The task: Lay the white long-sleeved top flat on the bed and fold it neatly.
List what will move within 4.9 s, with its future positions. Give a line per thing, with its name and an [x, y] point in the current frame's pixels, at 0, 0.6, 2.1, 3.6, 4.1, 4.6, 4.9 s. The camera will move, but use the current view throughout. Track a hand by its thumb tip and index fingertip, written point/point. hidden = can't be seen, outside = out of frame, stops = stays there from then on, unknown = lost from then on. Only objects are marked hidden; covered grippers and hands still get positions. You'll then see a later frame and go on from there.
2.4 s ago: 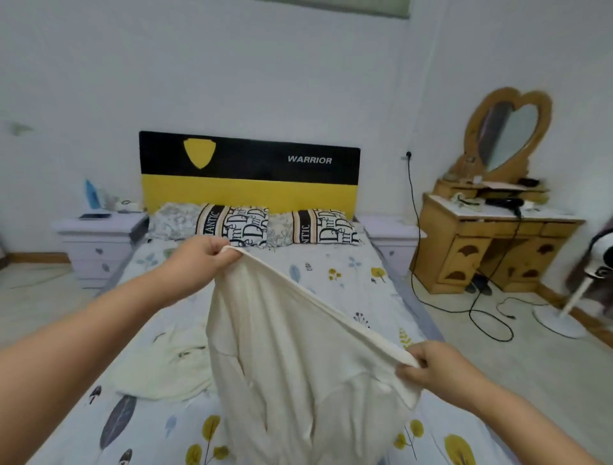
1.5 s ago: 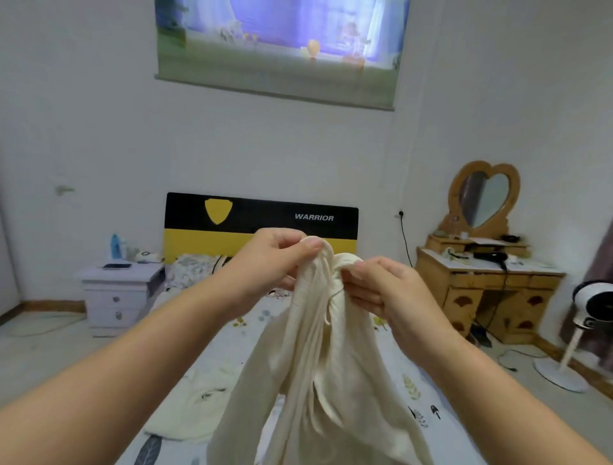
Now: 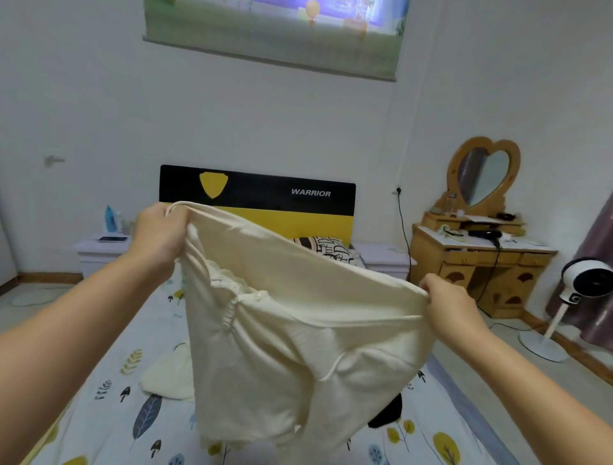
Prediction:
white long-sleeved top: [287, 355] [317, 399] [333, 435] outside outside outside outside
left hand: [180, 212]/[189, 219] [238, 278]/[224, 287] [227, 272]/[217, 292] [211, 357]/[213, 375] [240, 428]/[236, 437] [230, 415]/[226, 421] [237, 412]/[223, 408]
right hand: [434, 295]/[420, 297] [412, 261]/[392, 266] [440, 314]/[444, 328] [454, 367]/[446, 370] [362, 427]/[361, 432] [338, 406]/[338, 408] [324, 399]/[329, 396]

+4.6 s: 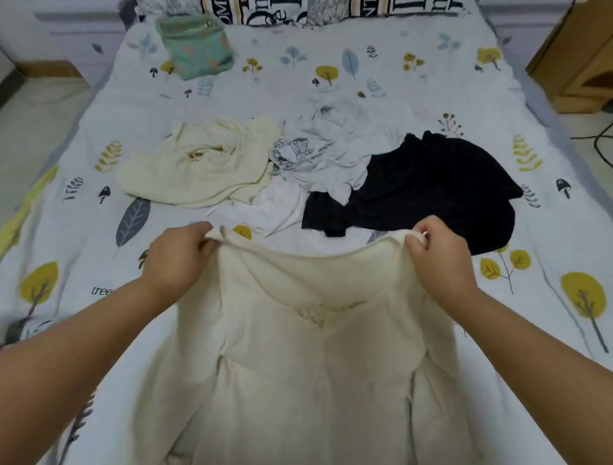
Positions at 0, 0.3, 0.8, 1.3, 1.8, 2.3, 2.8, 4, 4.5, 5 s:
white long-sleeved top: [316, 383] [308, 360] [306, 345] [301, 360] [302, 373] [296, 384] [284, 395] [293, 371] [296, 370] [304, 372]
left hand: [211, 236]/[206, 243] [239, 228]/[220, 220] [204, 240]/[196, 242] [257, 352]/[253, 330] [211, 428]/[218, 384] [170, 411]/[150, 389] [161, 371]/[172, 360] [234, 250]/[224, 257] [278, 297]/[280, 273] [326, 409]/[321, 371]
right hand: [411, 234]/[411, 238] [383, 218]/[391, 213] [398, 236]/[408, 235] [334, 360]/[344, 341] [376, 432]/[372, 396] outside/[354, 420] outside/[147, 418] [366, 464]/[345, 457] [369, 441]/[378, 400] [425, 436]/[442, 429]

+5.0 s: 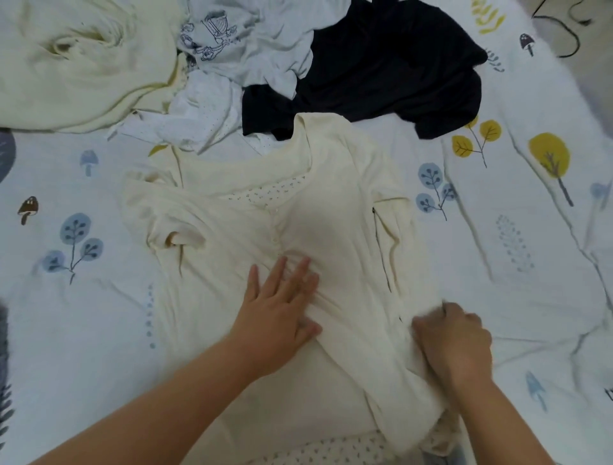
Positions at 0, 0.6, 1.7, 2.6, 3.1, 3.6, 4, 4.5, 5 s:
white long-sleeved top: [283, 297] [273, 298] [262, 303] [268, 291] [270, 308] [278, 304] [272, 294] [261, 220] [267, 214]
left hand: [315, 327]/[302, 292] [351, 229]/[367, 268] [212, 304]/[202, 295] [223, 335]/[218, 315] [225, 349]/[219, 316] outside/[220, 406] [179, 420]/[209, 401] [153, 181]/[144, 178] [177, 193]/[137, 191]
right hand: [422, 324]/[436, 313] [360, 267]/[371, 261] [204, 389]/[213, 346] [318, 124]/[333, 93] [296, 290]/[300, 254] [406, 460]/[358, 372] [406, 394]/[363, 359] [349, 152]/[334, 151] [327, 171]/[362, 158]

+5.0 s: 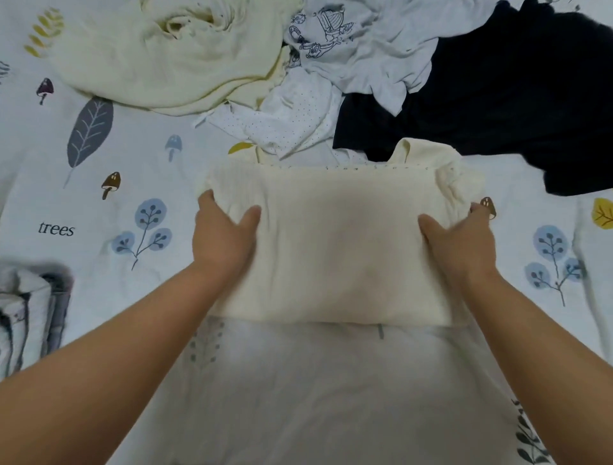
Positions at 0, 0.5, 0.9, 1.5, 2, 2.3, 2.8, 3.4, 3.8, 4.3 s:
white long-sleeved top: [340, 244] [338, 324] [335, 320] [341, 315] [281, 343] [264, 325] [271, 318] outside hidden hidden
left hand: [252, 202]/[212, 190] [224, 260]/[212, 268] [207, 229]/[179, 202] [301, 348]/[290, 317] [217, 298]/[241, 291] [203, 288]/[216, 294] [247, 325]/[217, 279] outside unknown
right hand: [423, 213]/[467, 203] [444, 265]/[463, 261] [451, 251]/[502, 223] [450, 334]/[475, 316] [316, 343]/[324, 317] [198, 367]/[206, 331] [280, 339]/[328, 280] unknown

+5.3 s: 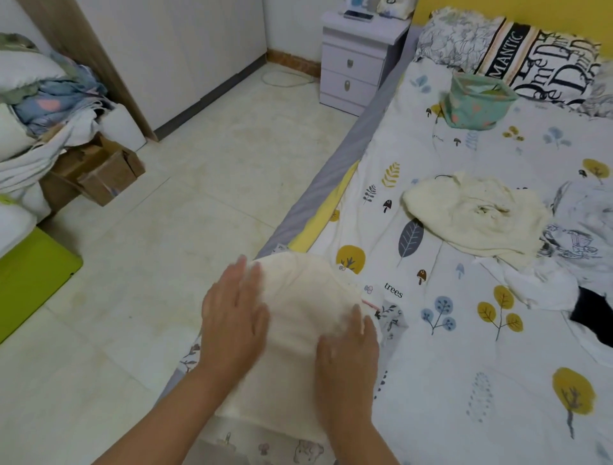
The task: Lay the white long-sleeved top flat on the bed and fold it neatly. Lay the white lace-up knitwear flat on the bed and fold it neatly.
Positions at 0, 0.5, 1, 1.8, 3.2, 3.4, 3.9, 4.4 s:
cream-white lace-up knitwear: [479, 217] [479, 217] [479, 217] [479, 217] [542, 270] outside hidden hidden
left hand: [262, 301]/[256, 267] [277, 320]/[274, 294] [426, 366]/[412, 339] [564, 332]/[554, 314] [514, 296]/[508, 285] outside unknown
right hand: [321, 333]/[350, 305] [292, 363]/[299, 344] [526, 423]/[505, 389] outside [585, 294]/[585, 285] outside unknown

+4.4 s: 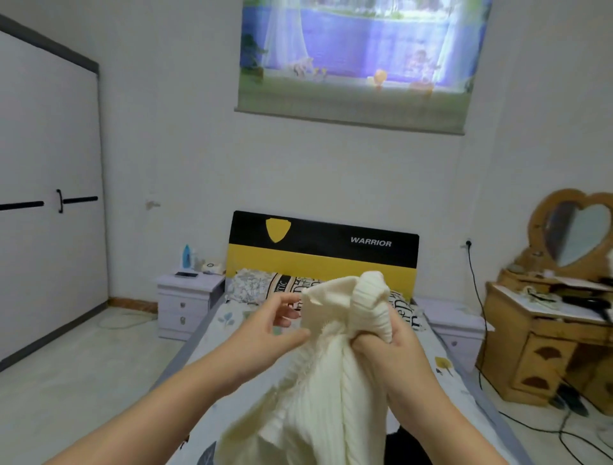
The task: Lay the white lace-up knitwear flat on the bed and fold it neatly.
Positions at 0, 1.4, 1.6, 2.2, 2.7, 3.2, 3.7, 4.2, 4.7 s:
cream-white lace-up knitwear: [326, 393] [292, 456] outside outside outside outside outside outside outside
left hand: [313, 324]/[309, 299] [283, 318]/[275, 307] [239, 346]/[237, 342] [262, 408]/[246, 397] [247, 410]/[248, 435] [256, 445]/outside [254, 455]/outside outside outside
right hand: [353, 343]/[335, 309] [412, 385]/[385, 381] [453, 343]/[418, 327] [469, 444]/outside outside outside outside outside outside

